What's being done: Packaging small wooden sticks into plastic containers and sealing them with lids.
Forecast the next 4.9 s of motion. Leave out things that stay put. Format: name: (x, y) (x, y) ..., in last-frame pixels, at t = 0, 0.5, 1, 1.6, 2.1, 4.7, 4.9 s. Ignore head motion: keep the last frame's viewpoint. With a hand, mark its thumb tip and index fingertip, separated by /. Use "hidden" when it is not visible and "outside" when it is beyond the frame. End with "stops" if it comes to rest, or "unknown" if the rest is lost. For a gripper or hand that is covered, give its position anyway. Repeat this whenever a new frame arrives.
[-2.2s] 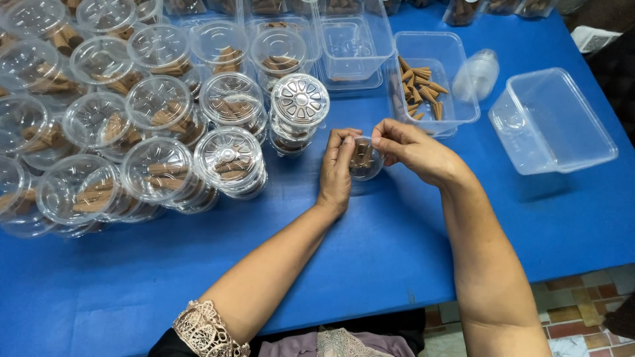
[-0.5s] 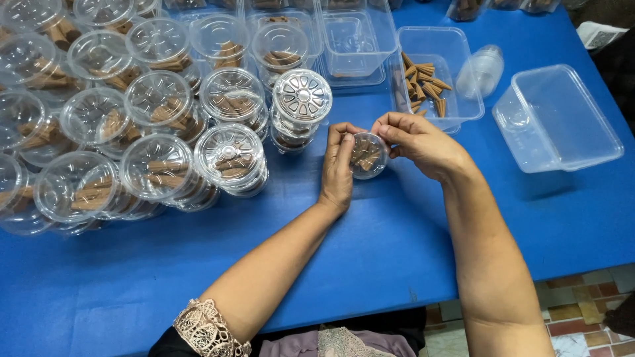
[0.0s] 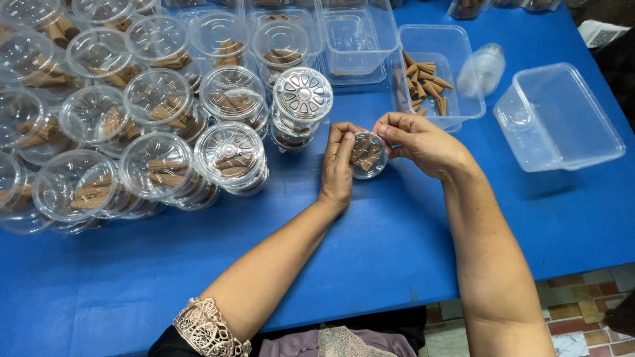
small clear cup filled with brown cones: (366, 159) (367, 159) (364, 157) (366, 146) (366, 145) (309, 174) (309, 174)
round clear lid with flower pattern: (366, 155) (367, 156) (365, 153) (366, 140) (366, 140) (309, 170) (309, 170)
left hand: (350, 133)/(356, 133) (353, 132)/(359, 136) (347, 132)/(353, 134) (341, 136)/(353, 128) (345, 135)/(352, 118) unknown
right hand: (376, 127)/(375, 141) (372, 141)/(375, 142) (375, 152)/(375, 140) (380, 133)/(375, 123) (381, 130)/(373, 122) (480, 76)/(478, 76) (522, 79)/(517, 74)

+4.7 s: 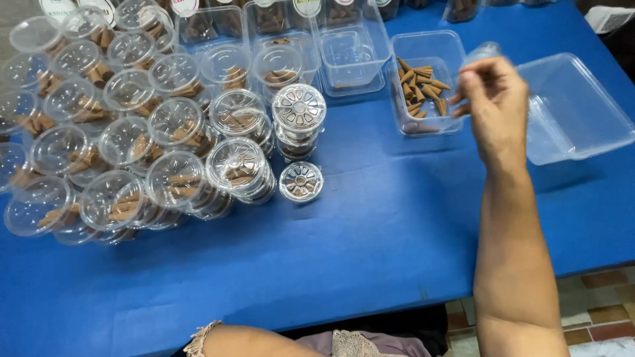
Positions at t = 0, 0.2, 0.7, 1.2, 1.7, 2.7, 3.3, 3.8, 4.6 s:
small clear plastic cup: hidden hidden hidden hidden hidden hidden hidden (530, 106) (403, 138)
right hand: (463, 76)/(461, 76) (511, 74)/(507, 70) (509, 80)/(512, 78) (496, 91)/(508, 74) (485, 86)/(500, 69) (493, 87)/(499, 86) (493, 95)/(500, 85) (501, 89)/(505, 94) (410, 117)/(411, 120)

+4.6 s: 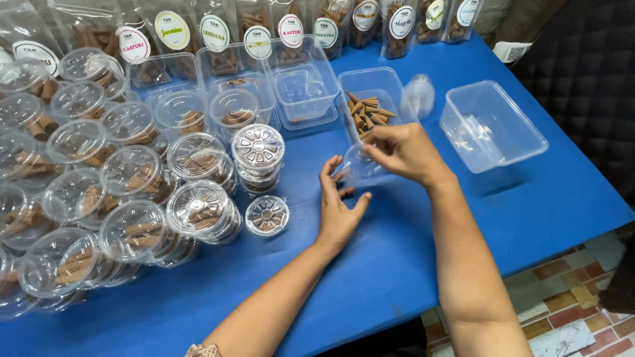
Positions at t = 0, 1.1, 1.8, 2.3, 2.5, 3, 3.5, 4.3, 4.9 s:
small clear plastic cup: (361, 166) (354, 180) (354, 172) (350, 170) (349, 168) (350, 171) (352, 176) (355, 175) (355, 172)
brown incense cone: hidden hidden hidden (368, 141) (369, 138) (340, 169) (346, 174) (354, 181) (351, 178)
left hand: (370, 196)/(337, 159) (366, 196)/(344, 165) (368, 188)/(345, 160) (360, 186)/(340, 156) (359, 185)/(338, 156) (365, 182)/(342, 156) (365, 188)/(348, 161) stops
right hand: (365, 146)/(366, 149) (363, 131)/(377, 146) (362, 134)/(372, 148) (369, 132)/(378, 150) (374, 131)/(375, 136) (345, 171)/(345, 168) (354, 177)/(354, 179) (354, 151)/(360, 152) (363, 131)/(374, 150)

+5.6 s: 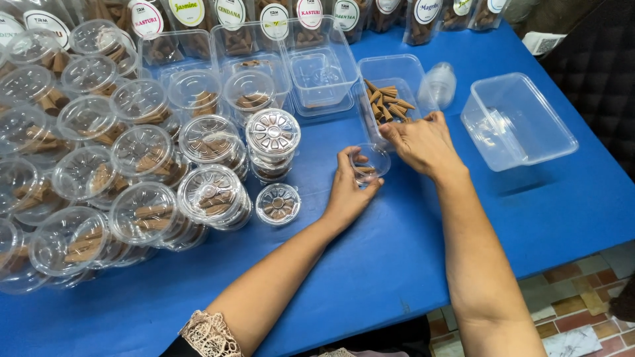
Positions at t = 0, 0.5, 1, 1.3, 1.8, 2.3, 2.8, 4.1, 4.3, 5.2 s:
brown incense cone: hidden hidden (386, 126) (365, 160) (370, 168) (368, 169) stops
right hand: (379, 125)/(392, 147) (380, 121)/(394, 143) (384, 129)/(387, 115) (371, 161)/(374, 157) (375, 177)/(377, 175) (377, 176)/(381, 175) (402, 107)/(406, 119) (375, 118)/(386, 141) (378, 115)/(388, 141) (382, 137)/(380, 120)

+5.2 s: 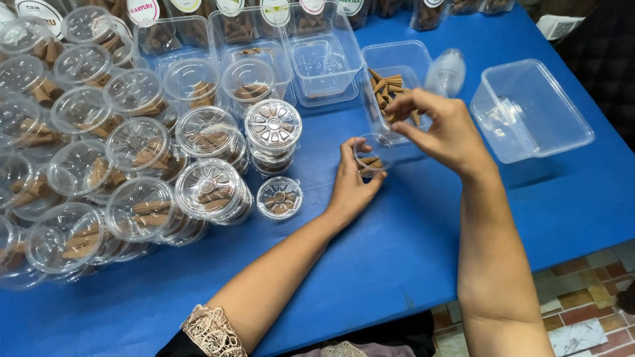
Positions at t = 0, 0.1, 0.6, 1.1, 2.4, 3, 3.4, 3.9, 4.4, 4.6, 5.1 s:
brown incense cone: (391, 118) (383, 130) (367, 147) hidden (374, 163) (375, 164) (373, 163) (371, 161) (370, 161) (370, 161) hidden
brown incense cone: hidden hidden hidden hidden hidden hidden hidden (403, 105) (393, 115) (370, 143) (368, 154)
right hand: (388, 127)/(386, 110) (380, 141)/(375, 128) (371, 154)/(371, 153) (371, 171)/(365, 168) (395, 111)/(403, 129) (381, 116)/(396, 145) (391, 103)/(407, 137) (410, 112)/(399, 97) (392, 116)/(390, 112) (377, 143)/(376, 139) (374, 152)/(370, 154)

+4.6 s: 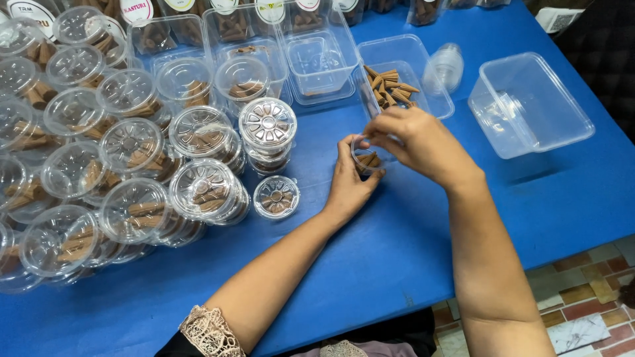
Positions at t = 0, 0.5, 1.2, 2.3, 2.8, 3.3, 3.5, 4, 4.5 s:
brown incense cone: (365, 140) (364, 152) stops
right hand: (372, 140)/(371, 137) (370, 150)/(366, 152) (377, 143)/(375, 152) (403, 97)/(402, 113) (414, 87)/(413, 108) (396, 95)/(402, 116) (391, 95)/(401, 121) (392, 100)/(402, 124) (397, 97)/(412, 129)

